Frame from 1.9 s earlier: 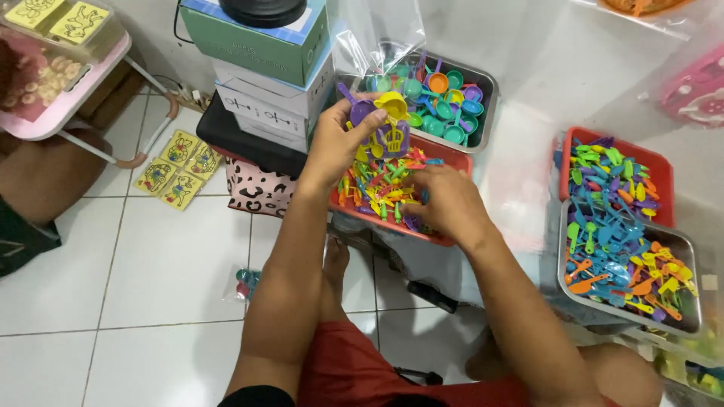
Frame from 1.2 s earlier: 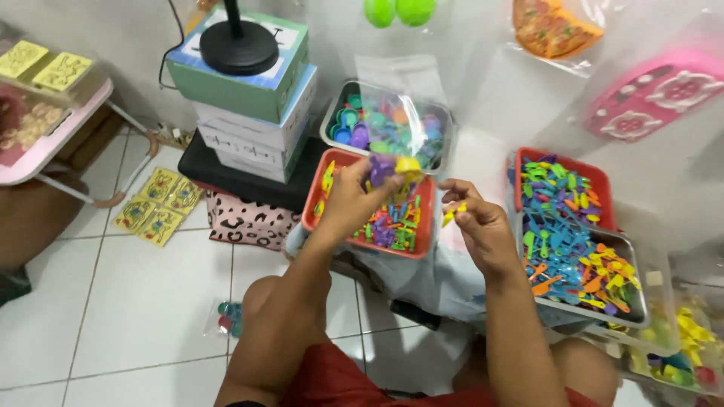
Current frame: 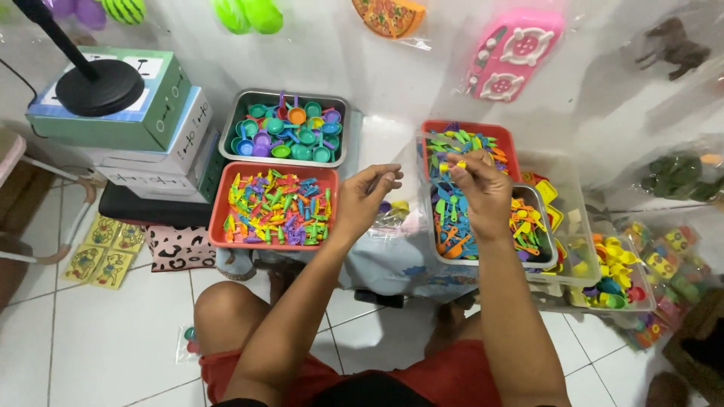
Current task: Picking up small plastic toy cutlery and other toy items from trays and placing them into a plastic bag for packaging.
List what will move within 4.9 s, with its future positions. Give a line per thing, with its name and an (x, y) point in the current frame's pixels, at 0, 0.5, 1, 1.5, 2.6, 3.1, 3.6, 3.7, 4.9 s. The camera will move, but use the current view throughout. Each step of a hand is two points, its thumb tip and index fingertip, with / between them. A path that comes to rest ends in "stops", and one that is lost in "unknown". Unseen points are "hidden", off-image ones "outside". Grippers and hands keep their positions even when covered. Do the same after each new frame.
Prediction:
clear plastic bag of toy kitchenware: (407, 187) (404, 191) (403, 190) (397, 169) (409, 176) (406, 170) (412, 166) (408, 172) (374, 175)
pair of small yellow toy pieces: (452, 166) (426, 152) (430, 143) (418, 141) (414, 135) (429, 129) (425, 129) (420, 132) (380, 128)
left hand: (391, 177)/(397, 167) (398, 181)/(404, 174) (394, 187)/(399, 180) (391, 154)/(398, 150) (407, 152)/(405, 149) (227, 216)/(225, 222) (117, 344)/(81, 336) (134, 293)/(106, 279) (378, 164)/(381, 154)
right hand: (454, 167)/(448, 156) (421, 157)/(429, 142) (434, 142)/(439, 135) (425, 139)/(424, 138) (422, 127)/(419, 129) (441, 121)/(439, 124) (437, 126)/(431, 123) (432, 126)/(427, 123) (383, 132)/(387, 123)

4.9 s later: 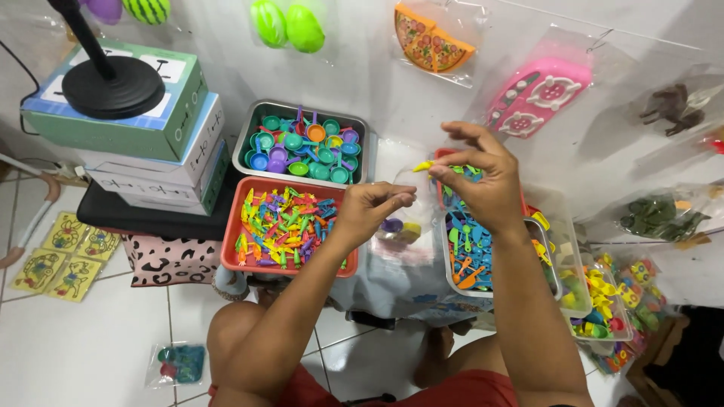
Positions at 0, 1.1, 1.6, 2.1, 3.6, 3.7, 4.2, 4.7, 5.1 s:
clear plastic bag of toy kitchenware: (407, 211) (402, 214) (400, 217) (417, 206) (435, 214) stops
pair of small yellow toy pieces: (423, 167) (410, 174) (403, 181) (423, 182) (441, 187) (443, 186) (437, 190) stops
left hand: (409, 199)/(412, 189) (408, 200)/(412, 188) (406, 191)/(410, 188) (417, 208)/(418, 198) (425, 216)/(428, 209) (426, 217)/(429, 210) (426, 217)/(429, 210) stops
right hand: (425, 171)/(431, 162) (416, 174)/(420, 168) (444, 185)/(460, 132) (438, 189)/(440, 183) (463, 190)/(459, 188) (464, 190)/(461, 186) (456, 192)/(453, 187) (455, 196)/(454, 187) (459, 188)/(454, 180)

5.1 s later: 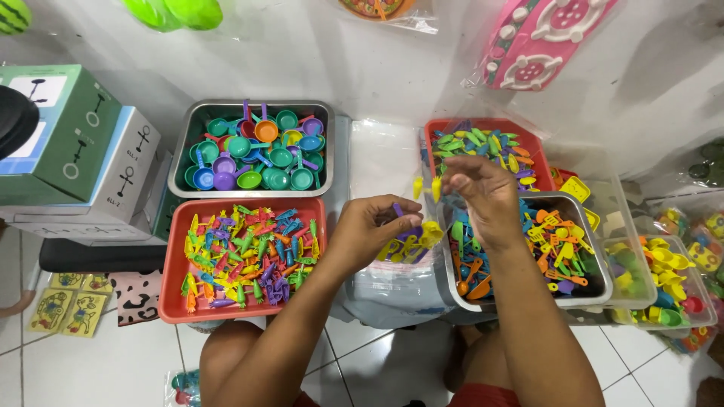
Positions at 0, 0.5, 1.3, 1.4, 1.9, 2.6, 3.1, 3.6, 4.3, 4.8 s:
clear plastic bag of toy kitchenware: (425, 213) (426, 210) (416, 206) (409, 202) (415, 203) (412, 204) (415, 206) (420, 206) (415, 204) (403, 194)
pair of small yellow toy pieces: (427, 188) (420, 206) (414, 201) (412, 202) (410, 200) (411, 194) (411, 194) (411, 201) (410, 210) (394, 207)
left hand: (417, 225)/(419, 209) (411, 219)/(414, 206) (408, 223)/(403, 201) (406, 222)/(403, 206) (407, 216)/(402, 203) (403, 211)/(398, 205) (407, 215)/(400, 203) (416, 223)/(407, 200) (416, 221)/(410, 195) (412, 220)/(397, 185)
right hand: (453, 175)/(447, 164) (430, 207)/(427, 197) (431, 191)/(429, 186) (425, 198)/(424, 193) (425, 194)/(424, 190) (428, 187)/(425, 186) (424, 194)/(428, 190) (422, 200)/(428, 195) (417, 207)/(425, 193) (417, 211)/(420, 190)

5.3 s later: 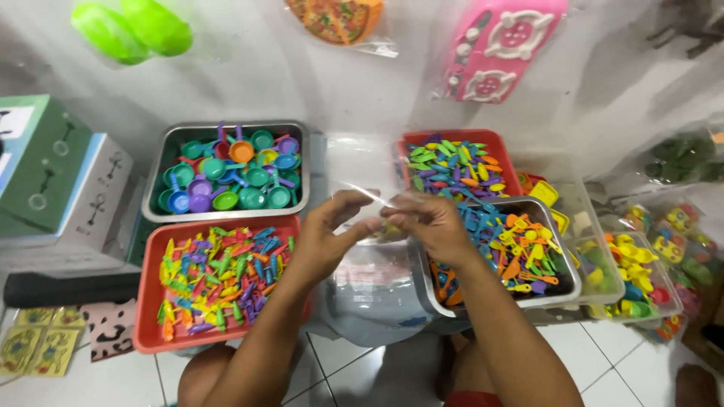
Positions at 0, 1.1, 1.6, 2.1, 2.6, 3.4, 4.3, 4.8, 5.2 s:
clear plastic bag of toy kitchenware: (382, 215) (379, 215) (373, 216) (361, 217) (351, 215) (350, 219) (363, 220) (365, 219) (355, 219)
pair of purple toy eggplants: hidden hidden hidden (431, 174) (440, 160) (407, 199) (400, 206) (393, 204) (378, 184)
left hand: (383, 226)/(375, 197) (357, 202)/(365, 197) (350, 197)/(357, 190) (351, 193)/(356, 188) (351, 190)/(355, 167) (361, 202)/(365, 192) (372, 219)/(375, 200) (372, 218)/(375, 197) (362, 195)/(363, 178)
right hand: (388, 222)/(385, 211) (463, 186)/(468, 168) (467, 181)/(470, 164) (430, 182)/(424, 173) (443, 170)/(445, 150) (414, 216)/(417, 204) (418, 222)/(411, 210) (410, 216)/(404, 206) (384, 199)/(389, 151)

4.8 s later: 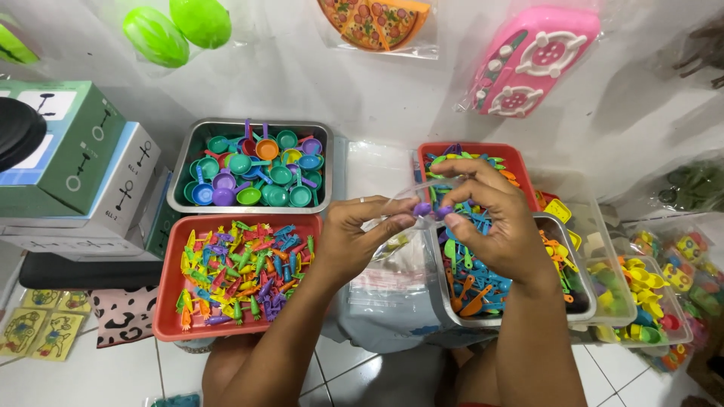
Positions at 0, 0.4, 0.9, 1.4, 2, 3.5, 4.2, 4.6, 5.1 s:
clear plastic bag of toy kitchenware: (403, 224) (389, 224) (390, 219) (402, 230) (419, 220) (379, 196) (385, 193) (397, 217) (391, 210)
pair of purple toy eggplants: (432, 210) (415, 191) (421, 187) (428, 200) (449, 190) (385, 160) (393, 178) (407, 188) (403, 193)
left hand: (410, 223)/(414, 203) (401, 200)/(402, 184) (407, 208)/(398, 162) (410, 231)/(414, 211) (416, 244)/(417, 225) (391, 195)/(380, 176) (406, 218)/(394, 183) (406, 223)/(404, 198) (392, 213)/(390, 198)
right hand: (449, 224)/(443, 213) (420, 205)/(425, 159) (429, 191)/(429, 180) (451, 177)/(447, 169) (454, 187)/(453, 173) (410, 220)/(420, 164) (412, 210)/(416, 173) (415, 190)/(409, 177) (418, 201)/(420, 201)

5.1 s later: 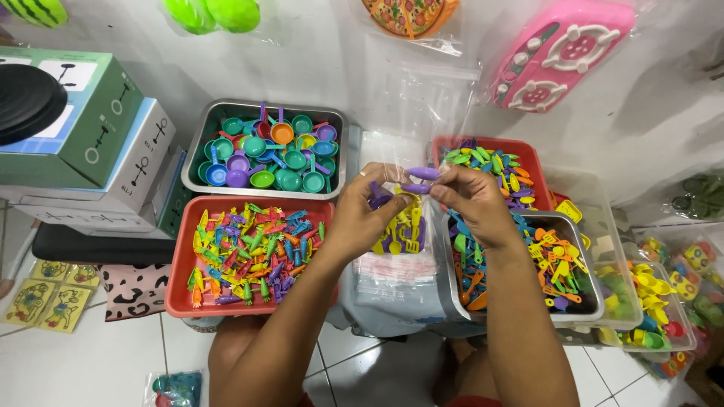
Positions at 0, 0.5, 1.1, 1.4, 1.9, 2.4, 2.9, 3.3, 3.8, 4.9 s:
clear plastic bag of toy kitchenware: (407, 198) (409, 204) (413, 204) (415, 206) (422, 207) (419, 204) (420, 195) (423, 197) (408, 192) (404, 193)
pair of purple toy eggplants: (420, 181) (420, 182) (424, 188) (425, 200) (426, 201) (423, 211) (423, 209) (428, 205) (420, 199) (411, 205)
left hand: (409, 201)/(408, 186) (413, 211)/(408, 192) (424, 224)/(416, 195) (426, 231)/(418, 198) (426, 235)/(419, 198) (425, 237)/(419, 197) (428, 233)/(421, 195) (426, 221)/(425, 191) (400, 180)/(407, 172) (389, 198)/(383, 164)
right hand: (435, 190)/(436, 190) (430, 194)/(434, 197) (441, 180)/(439, 175) (437, 184)/(438, 187) (455, 179)/(455, 177) (431, 200)/(438, 193) (425, 193)/(434, 186) (454, 172)/(451, 167) (445, 183)/(441, 174) (438, 191)/(440, 169)

